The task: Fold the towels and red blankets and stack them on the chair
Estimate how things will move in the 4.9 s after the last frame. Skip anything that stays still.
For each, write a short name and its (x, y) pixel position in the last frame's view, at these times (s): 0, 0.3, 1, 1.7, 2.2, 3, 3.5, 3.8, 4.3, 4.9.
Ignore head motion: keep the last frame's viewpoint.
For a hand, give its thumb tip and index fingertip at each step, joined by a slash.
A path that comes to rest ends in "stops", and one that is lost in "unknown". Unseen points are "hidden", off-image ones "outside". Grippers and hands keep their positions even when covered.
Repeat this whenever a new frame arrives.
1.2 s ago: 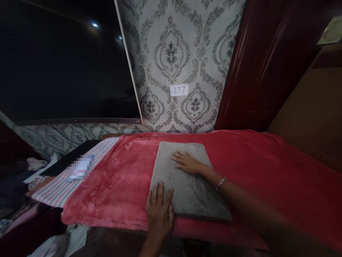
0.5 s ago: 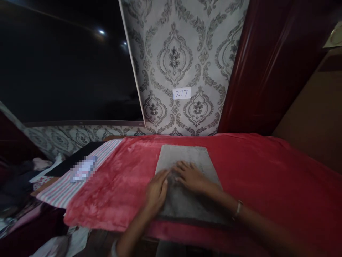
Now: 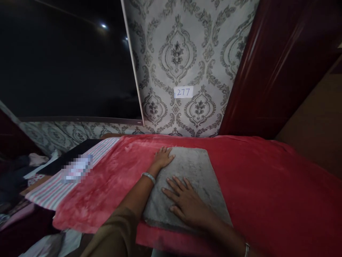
left hand: (174, 155)/(171, 149) (174, 154)/(169, 148) (189, 175)/(184, 162) (189, 174)/(185, 162) (169, 194)/(167, 178) (188, 223)/(180, 197) (159, 213)/(158, 201) (184, 178)/(181, 163) (182, 184)/(175, 170) (168, 197)/(160, 181)
right hand: (171, 208)/(161, 190) (171, 206)/(163, 190) (193, 154)/(194, 149) (196, 197)/(195, 179) (208, 213)/(203, 194) (200, 208)/(195, 190) (200, 206)/(194, 190) (197, 177)/(193, 164) (193, 181)/(189, 169) (188, 171)/(187, 160)

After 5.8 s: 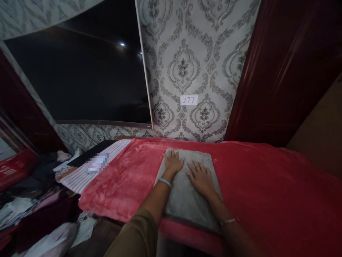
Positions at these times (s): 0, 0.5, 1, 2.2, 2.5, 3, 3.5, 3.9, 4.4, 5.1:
left hand: (183, 159)/(178, 152) (176, 162)/(169, 156) (172, 164)/(166, 158) (178, 160)/(173, 154) (170, 166)/(167, 159) (169, 168)/(167, 160) (160, 181)/(161, 171) (155, 178)/(158, 172) (157, 178)/(159, 172) (179, 183)/(178, 170)
right hand: (189, 173)/(188, 163) (188, 172)/(188, 163) (199, 162)/(198, 153) (199, 166)/(197, 158) (195, 166)/(195, 158) (186, 215)/(179, 196) (176, 184)/(175, 172) (145, 234)/(143, 210) (182, 211)/(178, 193) (195, 194)/(194, 178)

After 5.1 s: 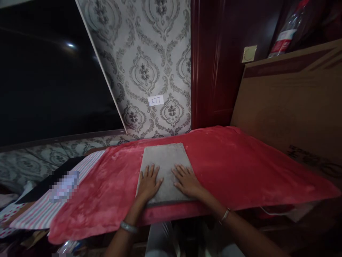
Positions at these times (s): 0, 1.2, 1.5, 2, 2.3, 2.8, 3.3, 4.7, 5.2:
gray towel: (166, 171) (166, 171) (166, 171) (166, 171) (166, 171) (166, 171) (166, 171) (170, 178) (203, 195)
left hand: (160, 177)/(158, 166) (169, 192)/(171, 177) (169, 193)/(171, 177) (169, 192)/(170, 177) (164, 187)/(161, 175) (142, 195)/(142, 187) (134, 190)/(133, 183) (153, 200)/(153, 189) (153, 189)/(155, 185)
right hand: (174, 181)/(172, 168) (171, 158)/(172, 151) (170, 152)/(172, 147) (168, 161)/(165, 154) (166, 191)/(159, 179) (154, 190)/(149, 179) (182, 179)/(178, 173) (182, 189)/(184, 183) (229, 189)/(228, 185)

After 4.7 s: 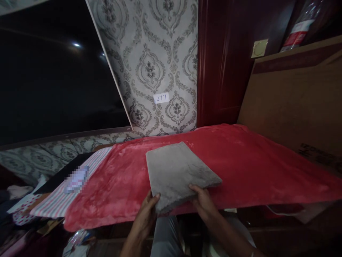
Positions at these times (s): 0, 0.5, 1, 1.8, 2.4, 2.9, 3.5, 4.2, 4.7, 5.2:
gray towel: (177, 173) (211, 190) (228, 192) (301, 207) hidden hidden hidden hidden hidden hidden
left hand: (162, 193)/(160, 184) (161, 183)/(163, 180) (210, 161)/(210, 137) outside/(341, 161) unknown
right hand: (189, 184)/(191, 179) (238, 185)/(236, 182) (258, 179)/(249, 161) outside unknown

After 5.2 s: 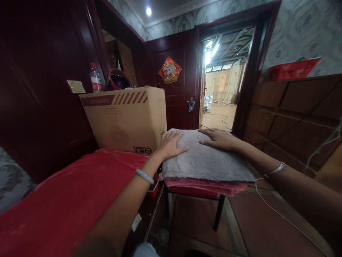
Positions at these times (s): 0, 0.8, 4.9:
left hand: (189, 148)/(185, 133) (105, 197)/(103, 180) unknown

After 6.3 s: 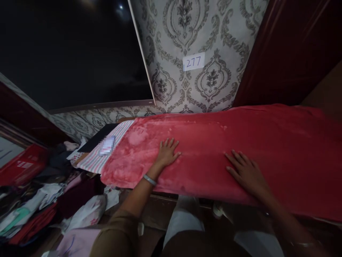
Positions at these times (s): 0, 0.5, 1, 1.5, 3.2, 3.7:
red plush blanket: (206, 153) (206, 153) (206, 153) (206, 153) (216, 142) (218, 143)
left hand: (179, 151)/(177, 141) (176, 148)/(175, 140) (175, 147)/(174, 139) (174, 146)/(173, 138) unknown
right hand: (228, 167)/(225, 155) (243, 156)/(241, 144) (255, 158)/(254, 146) (254, 156)/(255, 145) outside outside

